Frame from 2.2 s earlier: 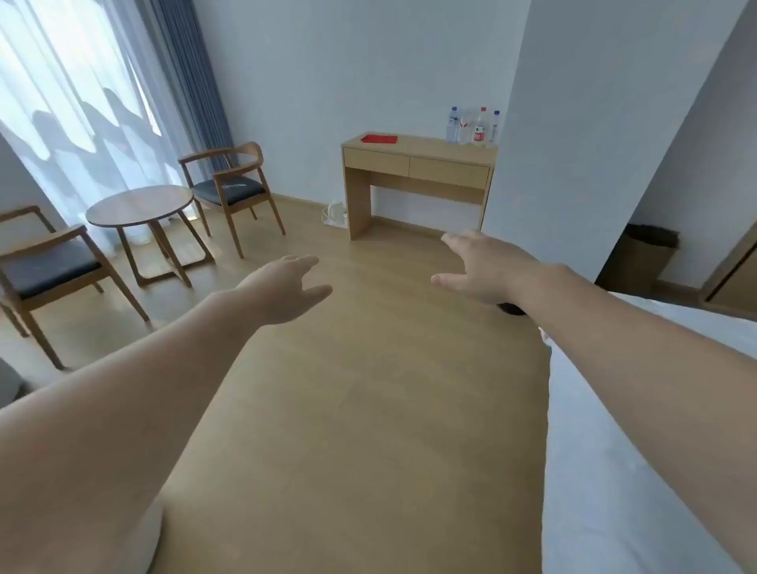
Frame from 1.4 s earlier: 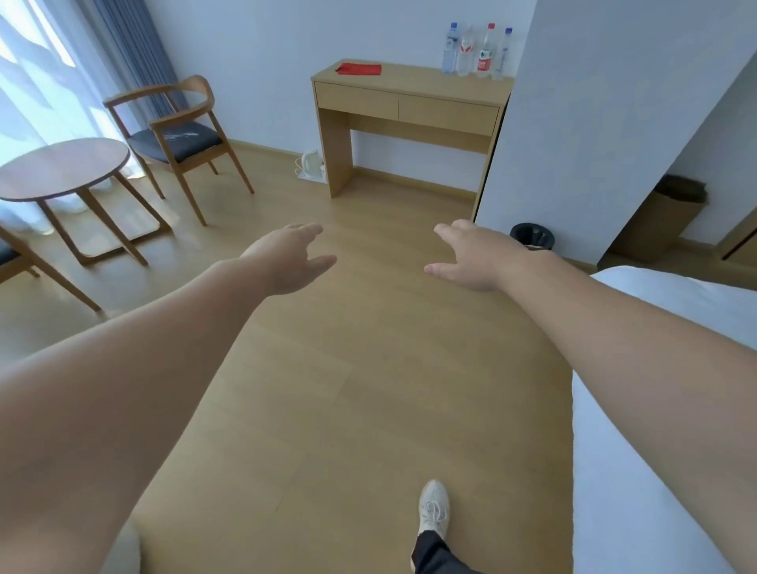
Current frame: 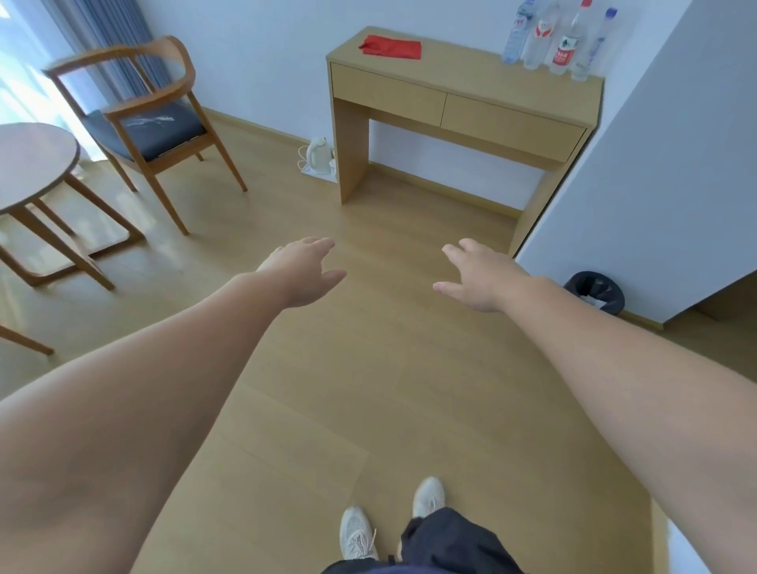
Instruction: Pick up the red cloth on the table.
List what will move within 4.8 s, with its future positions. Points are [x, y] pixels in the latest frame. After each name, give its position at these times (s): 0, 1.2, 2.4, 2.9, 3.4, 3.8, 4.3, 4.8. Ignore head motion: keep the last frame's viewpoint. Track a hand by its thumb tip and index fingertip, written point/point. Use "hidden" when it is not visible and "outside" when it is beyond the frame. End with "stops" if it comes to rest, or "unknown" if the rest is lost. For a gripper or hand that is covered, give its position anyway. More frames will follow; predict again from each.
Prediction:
red cloth: [392, 47] [392, 47] [392, 47] [392, 47] [392, 47] [392, 47] [389, 36] outside
left hand: [343, 267]/[330, 236] [366, 120]/[356, 107] [359, 35]/[352, 28] [347, 20]/[342, 14] [350, 16]/[350, 11] [352, 24]/[351, 22] [360, 18]/[359, 17] outside
right hand: [436, 281]/[446, 245] [429, 125]/[431, 111] [395, 45]/[397, 35] [381, 36]/[385, 26] [373, 39]/[378, 32] [373, 49]/[377, 42] [384, 34]/[381, 36] outside

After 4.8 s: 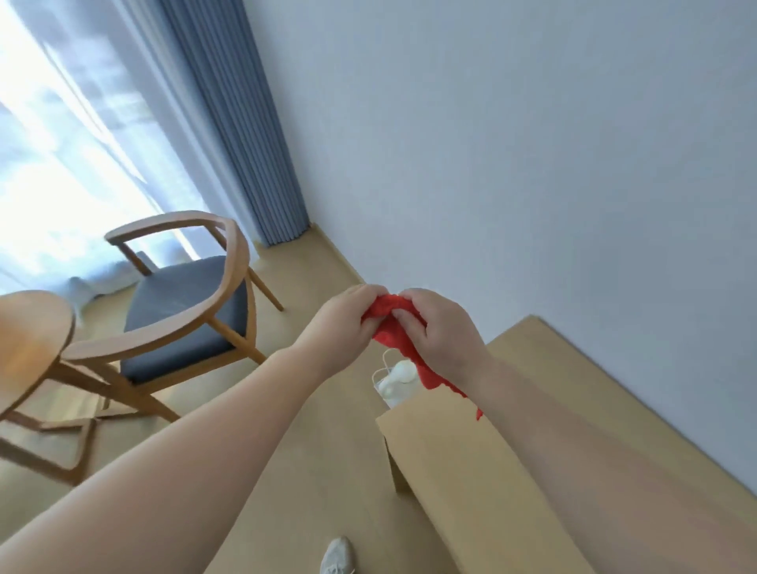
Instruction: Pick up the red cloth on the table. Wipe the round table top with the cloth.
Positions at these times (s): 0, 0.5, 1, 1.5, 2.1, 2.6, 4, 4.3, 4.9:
red cloth: [408, 335] [56, 438] outside outside outside outside outside [8, 349] [20, 353]
left hand: [382, 311]/[391, 306] [39, 432]/[40, 413] outside outside outside outside outside outside outside
right hand: [396, 306]/[391, 309] [36, 401]/[72, 401] outside outside outside outside [22, 310]/[21, 317] [28, 347]/[39, 347] [15, 364]/[8, 351]

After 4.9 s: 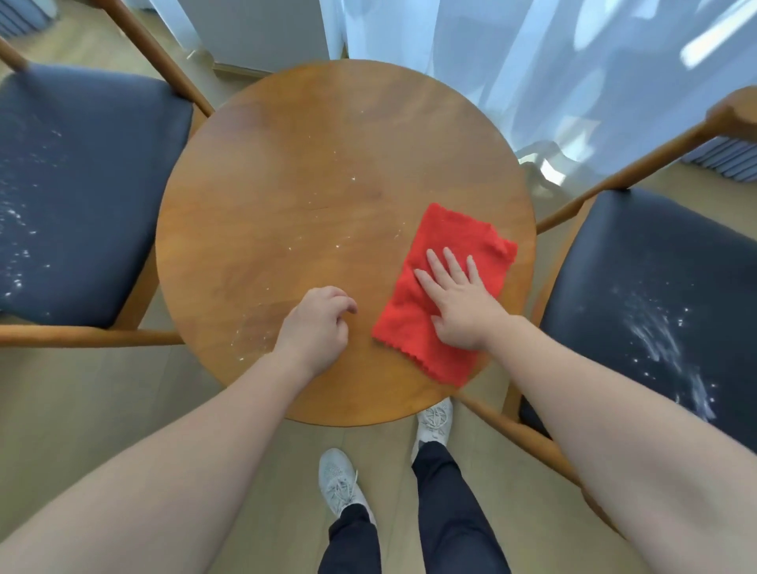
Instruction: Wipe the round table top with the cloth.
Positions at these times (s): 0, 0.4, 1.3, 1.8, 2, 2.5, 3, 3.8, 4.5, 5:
red cloth: [445, 293] [449, 289] [491, 225] [463, 188] [440, 222] [416, 313] [359, 358] [323, 346] [289, 362] [325, 263]
left hand: [334, 317]/[355, 310] [352, 309]/[362, 292] [355, 255]/[355, 237] [326, 288]/[326, 271] [316, 295]/[317, 277] [286, 337]/[288, 319] [238, 389]/[241, 369] [200, 430]/[204, 408] [190, 440]/[194, 418] [193, 425]/[197, 405]
right hand: [431, 312]/[421, 262] [419, 277]/[435, 242] [459, 217]/[471, 184] [427, 184]/[437, 152] [406, 223]/[412, 191] [378, 319]/[384, 284] [326, 377]/[328, 338] [287, 355]/[286, 313] [244, 393]/[243, 343] [282, 276]/[286, 233]

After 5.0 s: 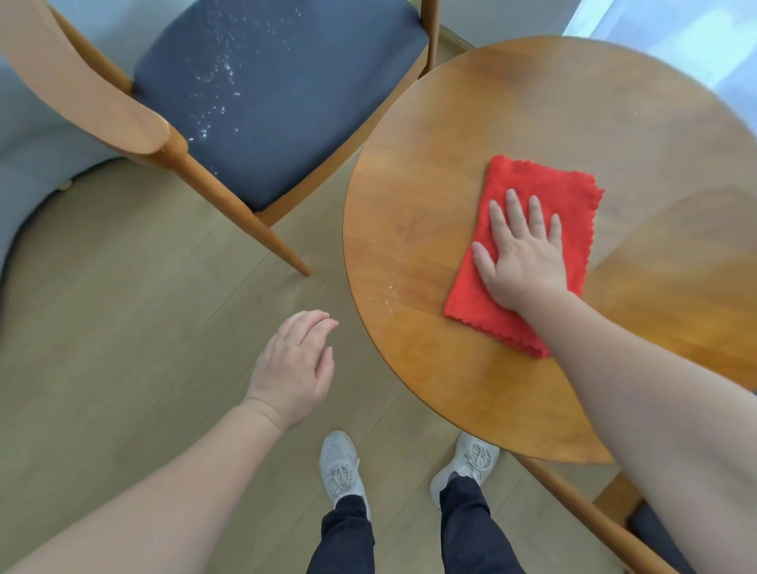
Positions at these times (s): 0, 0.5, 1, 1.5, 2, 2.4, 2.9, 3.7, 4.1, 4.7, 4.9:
red cloth: [525, 253] [424, 313] [440, 223] [407, 223] [464, 197] [583, 252] [678, 220] [639, 190] [573, 195] [665, 137] [675, 141]
left hand: [327, 348]/[329, 329] [318, 335]/[321, 315] [333, 308]/[335, 291] [332, 291]/[331, 276] [345, 284]/[343, 270] [444, 230]/[432, 194] [445, 231]/[426, 200] [446, 233]/[427, 201] [442, 232]/[425, 203] stops
right hand: [473, 245]/[494, 204] [372, 318]/[380, 271] [394, 215]/[398, 177] [359, 224]/[365, 183] [418, 189]/[423, 153] [541, 241]/[544, 204] [636, 200]/[652, 168] [595, 164]/[620, 135] [528, 175]/[548, 141] [630, 108]/[658, 80] [652, 97]/[683, 73]

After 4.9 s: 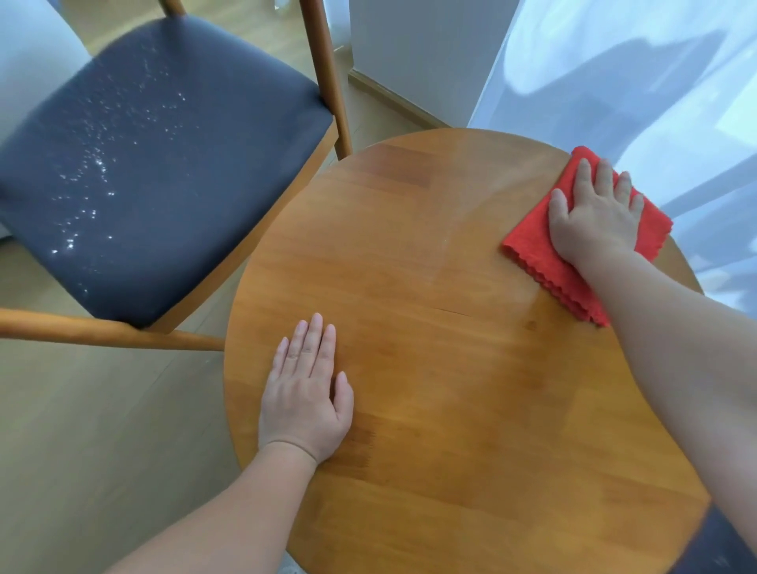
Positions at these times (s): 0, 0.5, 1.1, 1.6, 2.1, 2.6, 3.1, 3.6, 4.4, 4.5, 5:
red cloth: [587, 234] [531, 219] [444, 274] [441, 224] [483, 192] [369, 218] [343, 257] [316, 360] [531, 511] [567, 533] [626, 544]
left hand: [340, 371]/[326, 328] [341, 371]/[326, 328] [340, 373]/[326, 330] [342, 372]/[327, 329] [343, 371]/[331, 331] [344, 372]/[331, 330] [290, 371]/[291, 350] [133, 444]/[140, 417] [319, 497]/[335, 466] [349, 510]/[363, 474] outside
right hand: [558, 192]/[587, 163] [487, 196]/[509, 159] [392, 264]/[407, 218] [388, 223]/[398, 179] [436, 163]/[455, 125] [318, 209]/[324, 164] [290, 268]/[285, 220] [256, 369]/[265, 312] [472, 487]/[499, 423] [509, 505]/[539, 443] [596, 523]/[618, 481]

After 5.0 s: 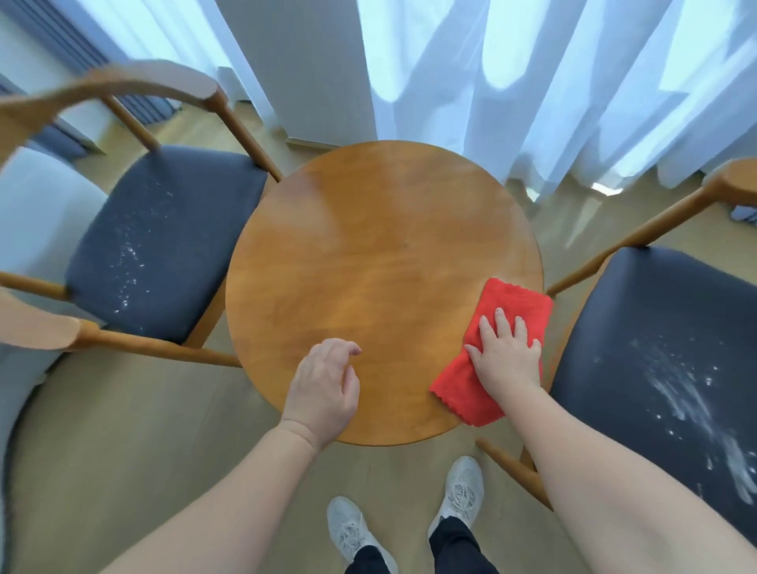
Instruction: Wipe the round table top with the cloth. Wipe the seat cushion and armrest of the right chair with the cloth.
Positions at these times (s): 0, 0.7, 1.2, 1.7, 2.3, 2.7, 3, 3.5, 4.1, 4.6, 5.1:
red cloth: [494, 350] [525, 453] outside outside outside outside [711, 284] [685, 296] [654, 277] [633, 339] [641, 298]
left hand: [350, 370]/[358, 354] [517, 420]/[528, 395] outside outside outside [674, 405]/[674, 388] [624, 384]/[616, 368] [609, 392]/[572, 358] [655, 418]/[576, 376] [619, 417]/[576, 372] [605, 400]/[574, 363]
right hand: [468, 342]/[484, 318] [534, 394]/[532, 386] outside outside outside outside [737, 323]/[720, 291] [681, 314]/[673, 290] [651, 295]/[632, 281] [648, 359]/[617, 353] [660, 306]/[631, 305]

